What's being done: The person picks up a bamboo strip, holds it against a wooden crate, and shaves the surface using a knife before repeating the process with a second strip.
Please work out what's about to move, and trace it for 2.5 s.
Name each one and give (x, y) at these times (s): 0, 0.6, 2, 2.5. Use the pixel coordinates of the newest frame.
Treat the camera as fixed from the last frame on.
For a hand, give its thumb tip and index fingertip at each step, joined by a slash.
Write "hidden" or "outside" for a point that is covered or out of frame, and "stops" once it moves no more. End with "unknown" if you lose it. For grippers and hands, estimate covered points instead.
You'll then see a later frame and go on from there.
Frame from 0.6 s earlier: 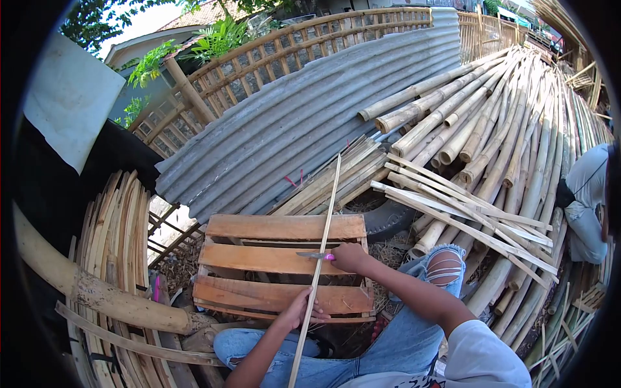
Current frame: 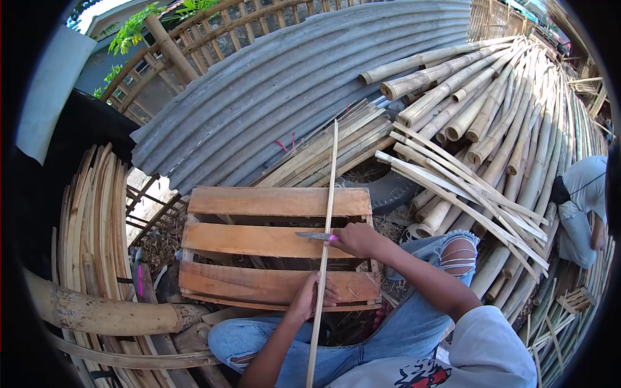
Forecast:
pink-handled knife: (323, 237) (319, 247) (334, 219) (320, 258)
left hand: (318, 272)/(329, 279) (311, 267)/(319, 280) (314, 270)/(317, 283) (313, 272)/(317, 286)
right hand: (329, 242)/(342, 239) (327, 250)/(344, 251) (334, 227)/(351, 233) (325, 253)/(344, 253)

